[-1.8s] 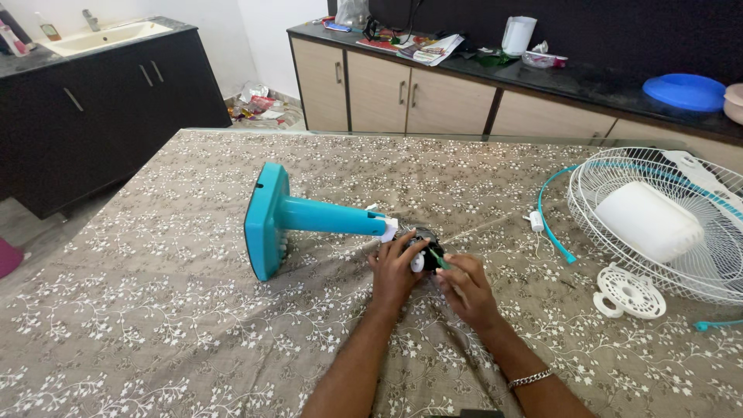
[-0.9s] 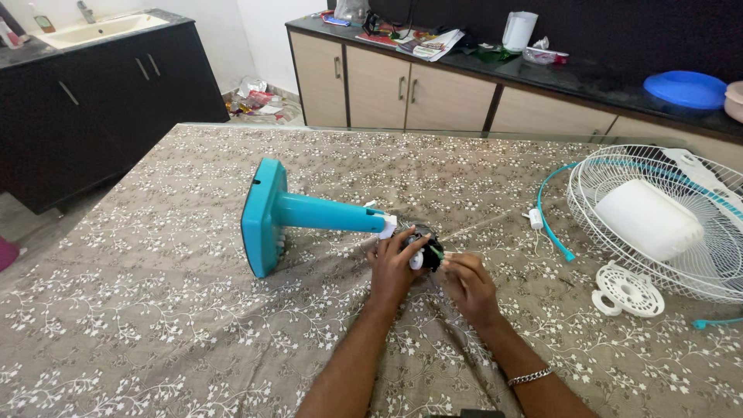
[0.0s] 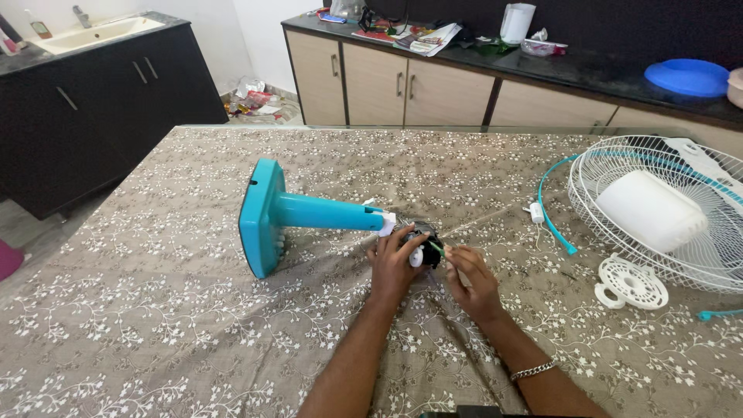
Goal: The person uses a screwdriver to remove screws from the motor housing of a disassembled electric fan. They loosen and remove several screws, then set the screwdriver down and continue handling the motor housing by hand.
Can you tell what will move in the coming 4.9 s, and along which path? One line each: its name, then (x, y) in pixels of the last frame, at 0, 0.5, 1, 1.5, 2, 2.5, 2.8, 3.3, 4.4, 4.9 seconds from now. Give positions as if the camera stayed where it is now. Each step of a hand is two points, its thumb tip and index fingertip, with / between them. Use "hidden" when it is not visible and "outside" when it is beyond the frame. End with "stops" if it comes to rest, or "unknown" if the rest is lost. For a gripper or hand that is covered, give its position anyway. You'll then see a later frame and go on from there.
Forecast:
green-handled screwdriver: (440, 250) (441, 253) (490, 245) (458, 241) (426, 234) (432, 232) (436, 232) (426, 234) (423, 235) (429, 231)
left hand: (428, 270)/(427, 237) (428, 269)/(427, 237) (428, 270)/(425, 241) (427, 265)/(416, 233) stops
right hand: (448, 269)/(449, 256) (446, 271)/(444, 263) (474, 246)/(468, 245) (441, 243)/(450, 242) (427, 242)/(439, 237) (427, 243)/(431, 229) (430, 241)/(441, 234) stops

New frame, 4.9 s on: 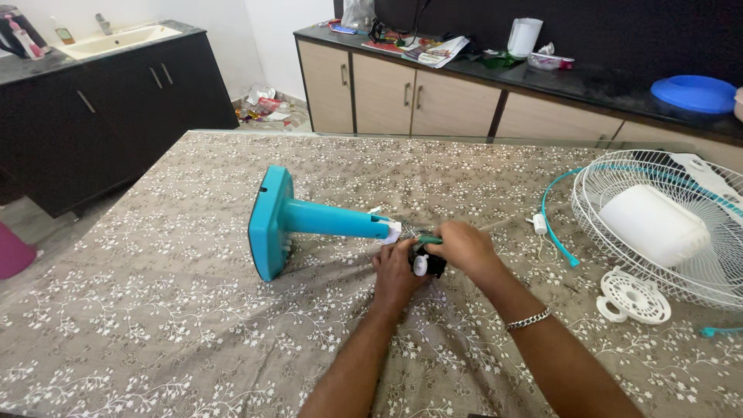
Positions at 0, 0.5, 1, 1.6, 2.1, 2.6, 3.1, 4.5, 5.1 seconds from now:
green-handled screwdriver: (430, 240) (428, 243) (430, 244) (427, 245) (432, 242) (442, 234) (458, 238) (431, 245) (424, 247)
left hand: (431, 279)/(413, 240) (431, 280)/(416, 239) (433, 280)/(415, 240) (432, 280)/(415, 239) (433, 281)/(415, 241) (432, 274)/(424, 240) (430, 281)/(433, 247) (429, 279)/(416, 241) (427, 277)/(416, 241)
right hand: (430, 252)/(440, 245) (430, 256)/(441, 238) (430, 256)/(446, 242) (432, 256)/(442, 244) (431, 259)/(444, 250) (435, 244)/(444, 239) (449, 242)/(446, 242) (431, 257)/(444, 249) (432, 259)/(441, 249)

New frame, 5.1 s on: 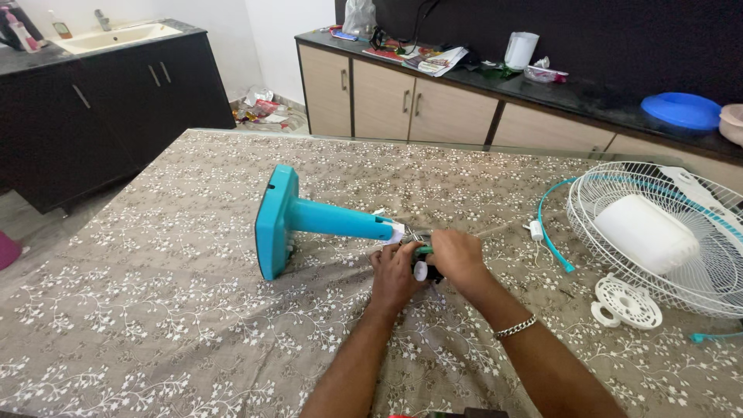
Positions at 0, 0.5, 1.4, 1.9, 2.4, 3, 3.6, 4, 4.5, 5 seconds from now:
green-handled screwdriver: (424, 250) (431, 246) (466, 250) (541, 279) (554, 278) (527, 263) (467, 266) (466, 268) (463, 272) (454, 276)
left hand: (426, 279)/(417, 242) (429, 280)/(418, 242) (429, 280)/(427, 245) (431, 281)/(428, 247) (430, 282)/(428, 248) (428, 283)/(426, 248) (424, 283)/(405, 252) (390, 245)/(356, 240) (372, 216)/(365, 219) (360, 217)/(374, 218)
right hand: (431, 261)/(440, 252) (430, 260)/(445, 252) (462, 265)/(474, 262) (528, 287)/(537, 288) (538, 278)/(546, 280) (528, 252)/(514, 261) (457, 266)/(453, 276) (457, 268)/(453, 282) (452, 275)/(448, 288) (445, 281)/(444, 286)

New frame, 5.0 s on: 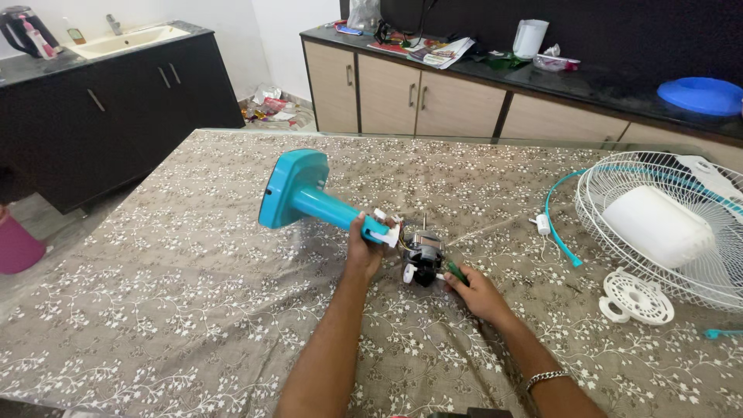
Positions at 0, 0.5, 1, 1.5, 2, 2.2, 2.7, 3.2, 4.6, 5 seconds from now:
turquoise fan stand with exposed motor: (336, 211) (328, 244) (327, 247) (327, 244) stops
left hand: (358, 214)/(373, 215) (359, 248)/(370, 272) (445, 292)/(436, 261) (436, 295)/(431, 264) (428, 286)/(429, 263) (426, 286)/(428, 264) (426, 289)/(427, 264) (425, 291)/(426, 266) (430, 277)/(427, 266) (429, 273)/(425, 265)
right hand: (447, 276)/(446, 281) (451, 286)/(457, 266) (459, 283)/(460, 269) (455, 281)/(455, 271) (449, 282)/(452, 269) stops

